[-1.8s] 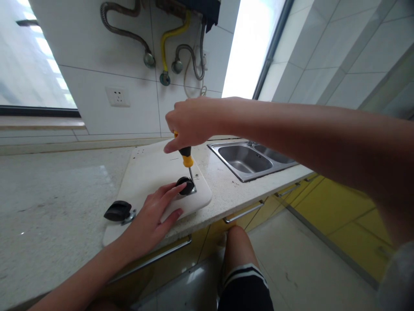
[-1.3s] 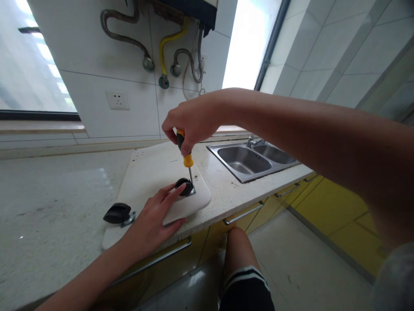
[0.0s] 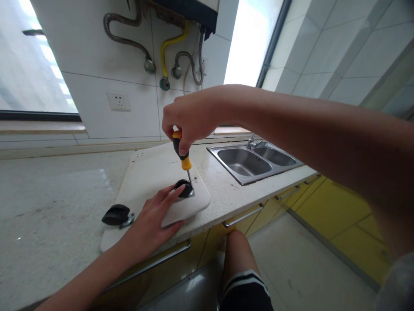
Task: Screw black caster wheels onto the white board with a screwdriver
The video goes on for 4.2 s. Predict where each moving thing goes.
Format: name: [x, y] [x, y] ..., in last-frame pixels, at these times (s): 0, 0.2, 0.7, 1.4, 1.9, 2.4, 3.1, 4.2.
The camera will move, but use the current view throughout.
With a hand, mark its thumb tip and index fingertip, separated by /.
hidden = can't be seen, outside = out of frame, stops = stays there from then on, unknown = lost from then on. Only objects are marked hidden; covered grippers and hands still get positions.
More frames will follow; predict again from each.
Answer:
yellow and black screwdriver: [186, 162] [186, 163] [186, 162] [207, 162] [246, 266] [231, 292] [230, 294] [230, 296]
left hand: [180, 216]/[184, 187] [180, 216]/[183, 186] [179, 215]/[183, 186] [178, 210]/[180, 185] [188, 192]/[188, 179] [192, 193]/[182, 184] [189, 197]/[188, 186] [192, 196]/[190, 190]
right hand: [180, 155]/[178, 143] [164, 155]/[184, 138] [167, 157]/[179, 137] [210, 150]/[220, 146] [263, 250]/[255, 257] [245, 268]/[240, 281] [243, 271]/[238, 284] [242, 270]/[237, 283]

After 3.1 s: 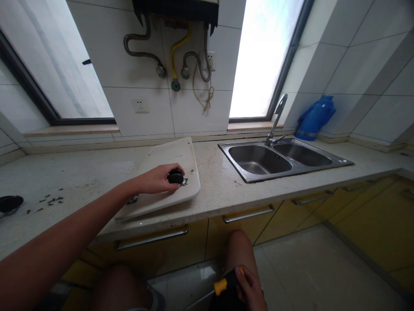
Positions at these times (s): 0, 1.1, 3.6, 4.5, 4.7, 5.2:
yellow and black screwdriver: [221, 286] [220, 287] hidden [194, 247] stops
small dark screw: hidden hidden [133, 212] [140, 216] stops
left hand: [181, 186]/[183, 177] [183, 185]/[184, 180] [133, 206]/[139, 212] [138, 212]/[142, 216] stops

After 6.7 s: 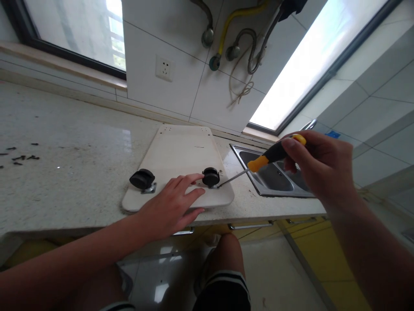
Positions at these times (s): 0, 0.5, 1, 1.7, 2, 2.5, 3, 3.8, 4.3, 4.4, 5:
yellow and black screwdriver: [259, 163] [252, 160] [245, 159] [242, 159] [244, 160] [240, 158] [237, 158] [239, 160] [244, 164] [245, 166] [238, 162]
right hand: [281, 140]/[280, 148] [268, 137]/[271, 141] [256, 132]/[263, 137] [247, 129]/[253, 131] [239, 134]/[264, 141] [231, 152]/[244, 140] [227, 136]/[255, 133] [233, 146]/[251, 138] [237, 146]/[248, 131] [239, 143]/[250, 131] [241, 163]/[243, 147]

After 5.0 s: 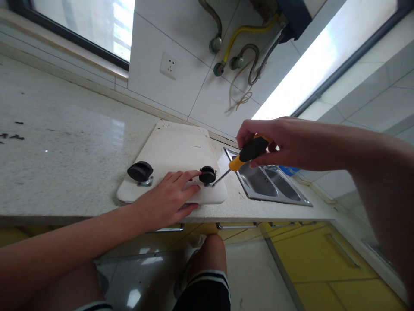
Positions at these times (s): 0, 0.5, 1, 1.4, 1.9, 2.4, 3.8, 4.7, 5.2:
right hand: [241, 163]/[242, 150] [246, 159]/[249, 146] [234, 145]/[253, 150] [239, 149]/[254, 148] [237, 138]/[260, 146] [230, 137]/[241, 136] [234, 154]/[248, 147] [234, 162]/[234, 144] [230, 158]/[239, 146]

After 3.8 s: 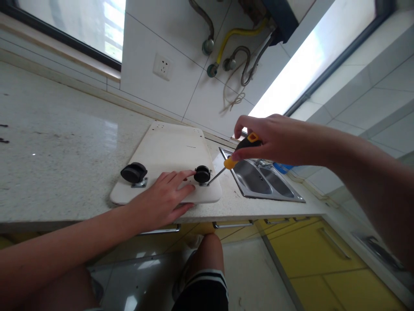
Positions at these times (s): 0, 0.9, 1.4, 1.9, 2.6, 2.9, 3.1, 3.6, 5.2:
left hand: [189, 200]/[194, 191] [188, 200]/[193, 191] [188, 200]/[194, 191] [189, 200]/[194, 191] [189, 200]/[193, 191] [189, 201]/[194, 190] [189, 201]/[194, 190] [188, 200]/[194, 190] [0, 145]/outside
right hand: [227, 153]/[241, 146] [226, 161]/[227, 143] [223, 157]/[232, 145] [218, 151]/[234, 147] [218, 153]/[229, 144] [217, 143]/[239, 145] [218, 147]/[235, 145] [216, 151]/[249, 147] unknown

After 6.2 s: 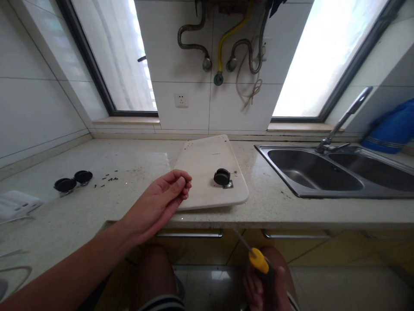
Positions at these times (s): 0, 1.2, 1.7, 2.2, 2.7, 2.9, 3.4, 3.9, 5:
yellow and black screwdriver: hidden [238, 252] [245, 249] [313, 232] [302, 201] [272, 185] [253, 175] [249, 174] [216, 159]
small dark screw: hidden [194, 209] [197, 205] [257, 176] [227, 185] [221, 183] [216, 183] [215, 184] [206, 184]
left hand: [190, 178]/[190, 179] [196, 205]/[197, 205] [196, 202]/[202, 187] [218, 196]/[229, 185] [215, 193]/[226, 175] [215, 193]/[226, 176] [215, 193]/[227, 176] [215, 193]/[227, 176] [222, 207]/[227, 176]

